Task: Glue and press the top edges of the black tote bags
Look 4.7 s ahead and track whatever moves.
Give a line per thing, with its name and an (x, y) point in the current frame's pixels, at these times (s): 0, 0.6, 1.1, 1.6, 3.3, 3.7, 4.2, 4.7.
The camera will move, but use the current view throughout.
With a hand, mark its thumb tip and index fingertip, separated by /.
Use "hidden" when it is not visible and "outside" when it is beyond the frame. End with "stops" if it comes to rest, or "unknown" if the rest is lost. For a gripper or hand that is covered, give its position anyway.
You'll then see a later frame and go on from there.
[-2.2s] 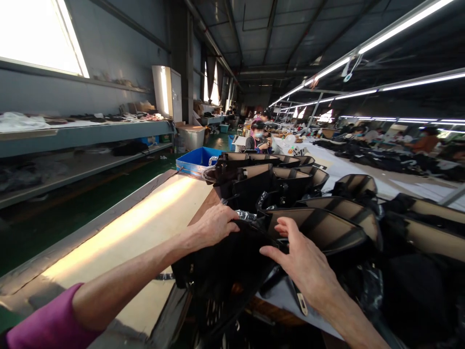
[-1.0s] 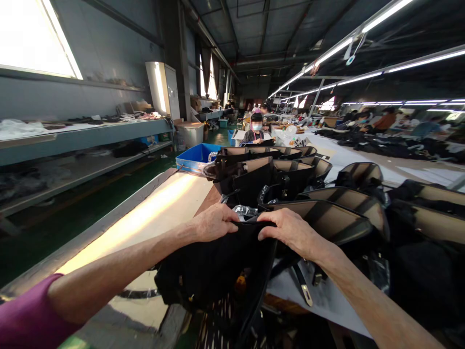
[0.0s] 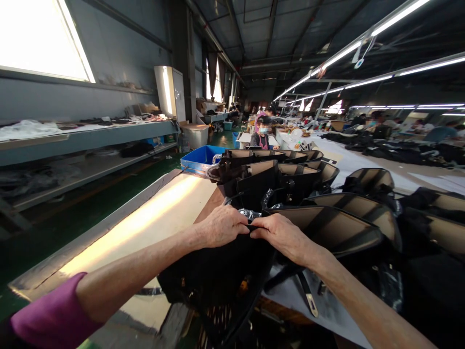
black tote bag: (222, 274) (221, 268) (217, 267) (225, 294) (219, 250) (217, 250) (220, 246) (221, 242)
left hand: (245, 230)/(244, 236) (199, 231)/(198, 239) (171, 236)/(176, 240) (216, 211)/(221, 215) (195, 199)/(198, 200) (200, 210)/(220, 205) (221, 213)/(220, 217) (218, 206)/(218, 208)
right hand: (252, 233)/(247, 236) (250, 226)/(262, 238) (249, 228)/(249, 228) (217, 221)/(214, 226) (248, 305)/(248, 284) (255, 249)/(256, 242) (256, 241)/(256, 235) (263, 231)/(260, 224)

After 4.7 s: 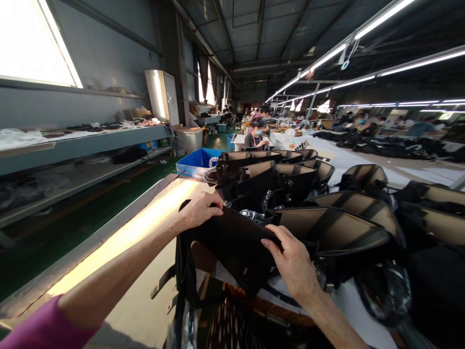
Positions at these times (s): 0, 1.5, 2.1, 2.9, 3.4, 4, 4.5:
black tote bag: (225, 250) (225, 251) (232, 252) (229, 254) (227, 251) (224, 252) (234, 260)
left hand: (220, 212)/(220, 215) (217, 209)/(217, 212) (221, 212)/(229, 211) (222, 212)/(229, 214) (204, 217)/(204, 189) (196, 214)/(206, 211) (189, 241)/(176, 211)
right hand: (269, 236)/(265, 229) (263, 230)/(261, 233) (267, 228)/(265, 232) (239, 218)/(243, 223) (232, 212)/(234, 213) stops

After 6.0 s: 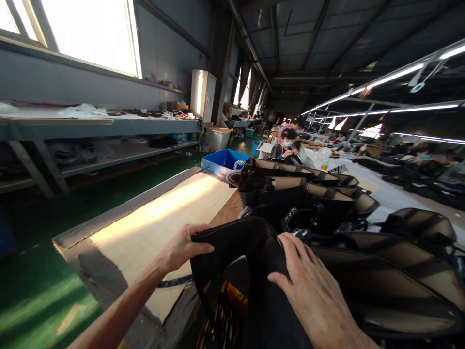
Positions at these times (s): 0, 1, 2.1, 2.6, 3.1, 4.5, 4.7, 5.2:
black tote bag: (251, 267) (239, 267) (241, 257) (241, 256) (247, 258) (256, 265) (259, 267) (260, 271)
left hand: (212, 247)/(215, 239) (214, 248)/(217, 238) (217, 230)/(217, 229) (217, 229)/(218, 233) (239, 227)/(238, 228) (237, 220)/(245, 223) (245, 221)/(253, 224) (248, 223)/(256, 225)
right hand: (282, 273)/(278, 238) (237, 230)/(230, 230) (243, 220)/(248, 225) (242, 219)/(247, 224) (248, 221)/(249, 211) (276, 236)/(264, 238) (276, 236)/(263, 237) (276, 236)/(267, 238)

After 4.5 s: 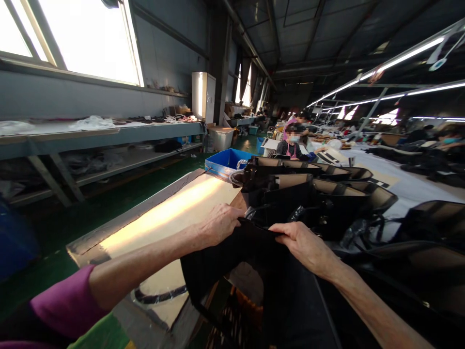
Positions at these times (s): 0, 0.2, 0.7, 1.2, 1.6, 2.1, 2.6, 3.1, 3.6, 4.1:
black tote bag: (258, 271) (260, 273) (261, 278) (260, 275) (260, 276) (264, 279) (268, 284) (260, 279) (172, 240) (195, 170)
black tote bag: (396, 310) (396, 310) (396, 310) (396, 310) (396, 310) (396, 310) (396, 310) (396, 310) (396, 310) outside
left hand: (237, 223)/(246, 226) (245, 225)/(254, 227) (248, 226)/(257, 228) (257, 229)/(265, 229) (257, 227)/(265, 229) (271, 231)/(265, 234) (271, 228)/(266, 232) (231, 245)/(221, 241) (145, 223)/(144, 222) (206, 197)/(202, 197)
right hand: (279, 239)/(265, 241) (279, 239)/(264, 240) (278, 239)/(268, 242) (277, 235)/(267, 238) (278, 235)/(264, 234) (276, 239)/(267, 234) (289, 254)/(292, 262) (284, 251)/(298, 271) unknown

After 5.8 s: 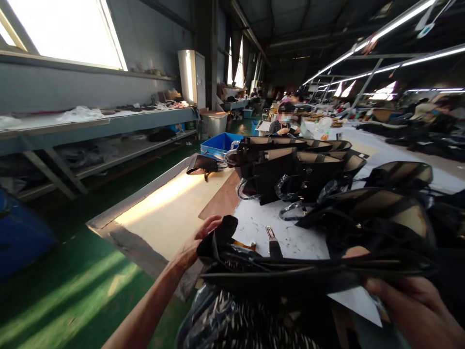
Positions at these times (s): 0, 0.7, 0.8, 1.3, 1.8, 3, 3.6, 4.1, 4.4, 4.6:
black tote bag: (305, 271) (262, 227) (259, 231) (272, 229) (270, 237) (268, 213) (271, 209) (269, 216) (275, 214) (276, 213)
left hand: (218, 237)/(222, 218) (229, 249)/(230, 243) (235, 256)/(234, 257) (257, 219)/(251, 222) (252, 218)/(247, 207) (239, 217)/(243, 204) (239, 252)/(241, 224) unknown
right hand: (358, 274)/(349, 260) (290, 193)/(282, 185) (273, 199)/(269, 192) (298, 276)/(288, 246) (308, 250)/(301, 246) (296, 235)/(289, 236) unknown

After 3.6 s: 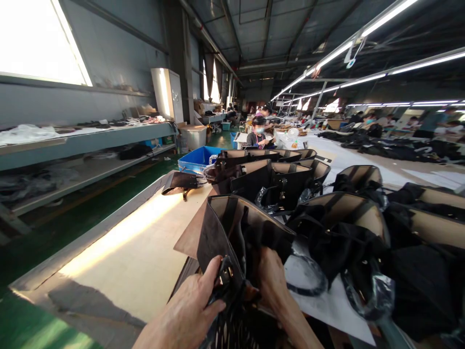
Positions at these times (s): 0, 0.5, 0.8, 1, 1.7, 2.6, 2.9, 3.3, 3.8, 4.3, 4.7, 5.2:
black tote bag: (243, 247) (245, 251) (247, 254) (246, 254) (265, 253) (272, 257) stops

